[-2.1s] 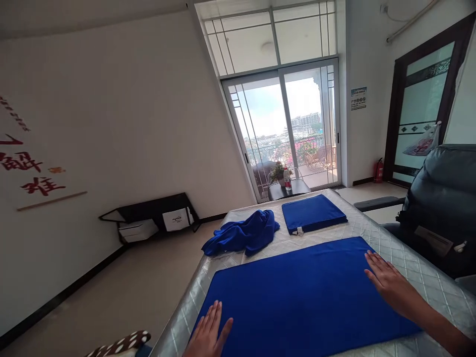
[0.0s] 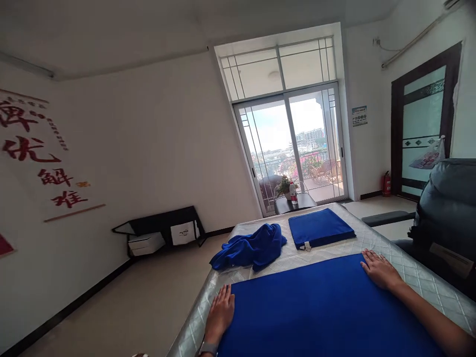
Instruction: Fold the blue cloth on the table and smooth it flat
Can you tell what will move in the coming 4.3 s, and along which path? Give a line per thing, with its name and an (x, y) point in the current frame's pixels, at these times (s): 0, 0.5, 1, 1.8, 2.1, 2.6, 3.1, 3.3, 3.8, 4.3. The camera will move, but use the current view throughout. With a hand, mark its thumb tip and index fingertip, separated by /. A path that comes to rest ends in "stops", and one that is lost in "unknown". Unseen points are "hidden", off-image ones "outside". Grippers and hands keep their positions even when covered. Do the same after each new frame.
left hand: (231, 295)/(230, 285) (289, 280)/(289, 270) (297, 283)/(298, 271) (230, 296)/(230, 286) (226, 300)/(224, 288) (234, 293)/(231, 279) (302, 295)/(301, 279) (302, 295)/(300, 279) (269, 305)/(268, 290) (231, 325)/(227, 309)
right hand: (363, 261)/(356, 248) (307, 279)/(302, 265) (299, 286)/(295, 271) (361, 266)/(356, 257) (363, 264)/(362, 253) (359, 263)/(356, 252) (301, 295)/(298, 279) (301, 295)/(299, 279) (346, 287)/(343, 272) (380, 285)/(377, 269)

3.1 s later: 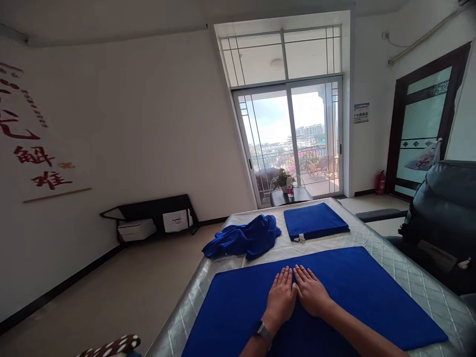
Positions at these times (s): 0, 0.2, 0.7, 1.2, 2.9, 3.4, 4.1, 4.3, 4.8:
left hand: (294, 285)/(294, 270) (294, 285)/(294, 269) (262, 294)/(260, 279) (222, 312)/(219, 296) (220, 332)/(222, 313) (290, 273)/(287, 261) (244, 279)/(243, 268) (228, 281)/(228, 271) (225, 280)/(227, 269)
right hand: (294, 285)/(292, 270) (294, 285)/(292, 269) (338, 278)/(336, 264) (371, 278)/(369, 263) (380, 297)/(372, 278) (292, 271)/(293, 259) (340, 259)/(339, 249) (358, 256)/(357, 247) (358, 256)/(358, 246)

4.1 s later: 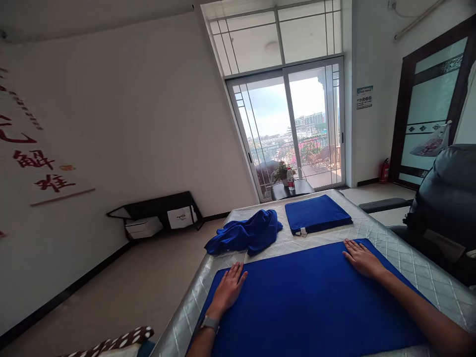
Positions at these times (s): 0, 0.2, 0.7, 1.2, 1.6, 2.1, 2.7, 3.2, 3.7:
left hand: (245, 277)/(245, 266) (230, 279)/(230, 269) (227, 278)/(229, 267) (283, 271)/(282, 259) (293, 269)/(292, 257) (258, 275)/(261, 263) (226, 281)/(225, 272) (266, 274)/(265, 265) (299, 295)/(294, 275)
right hand: (344, 254)/(343, 243) (362, 251)/(361, 241) (362, 250)/(362, 240) (308, 262)/(304, 249) (294, 269)/(293, 256) (336, 256)/(334, 247) (362, 252)/(362, 241) (318, 269)/(315, 253) (297, 289)/(298, 271)

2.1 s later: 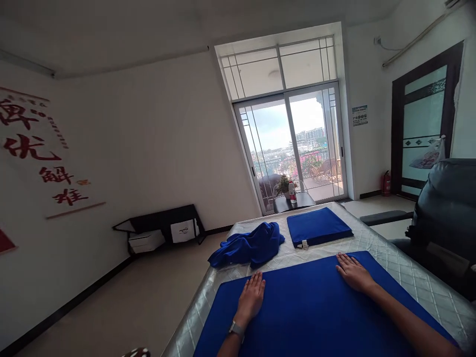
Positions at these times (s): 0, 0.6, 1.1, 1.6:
left hand: (260, 288)/(263, 275) (229, 294)/(227, 284) (268, 285)/(267, 277) (300, 306)/(295, 286)
right hand: (337, 268)/(334, 258) (362, 264)/(362, 253) (318, 280)/(315, 264) (298, 301)/(299, 283)

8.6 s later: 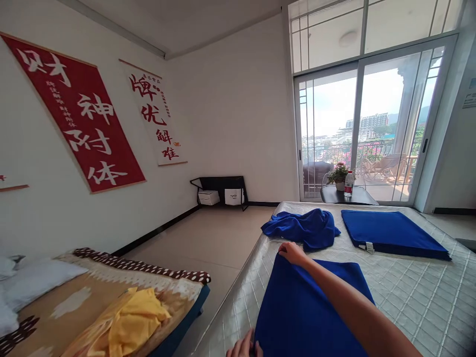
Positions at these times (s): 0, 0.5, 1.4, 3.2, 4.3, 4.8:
blue cloth: (311, 305) (317, 298) outside (417, 338) (410, 263) (400, 320)
right hand: (280, 253)/(278, 253) (328, 225)/(322, 225) outside outside outside outside

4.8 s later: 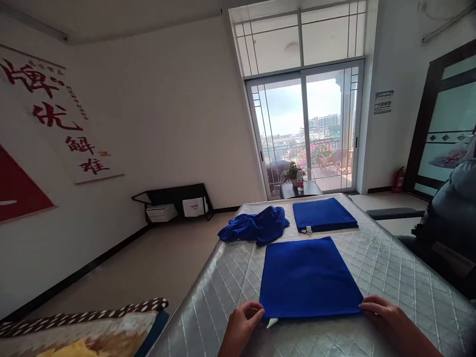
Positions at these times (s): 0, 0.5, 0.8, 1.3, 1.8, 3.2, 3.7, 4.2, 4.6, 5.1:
blue cloth: (306, 277) (308, 286) (309, 288) (305, 289) stops
left hand: (269, 309)/(266, 314) (255, 322)/(260, 322) (252, 330)/(259, 330) (253, 331)/(259, 330) (261, 322)/(266, 320) (279, 311)/(264, 292) (278, 313)/(264, 292) (276, 312)/(264, 292) (312, 292)/(304, 271) (313, 273)/(304, 258)
right hand: (365, 311)/(356, 312) (375, 336)/(362, 330) unknown

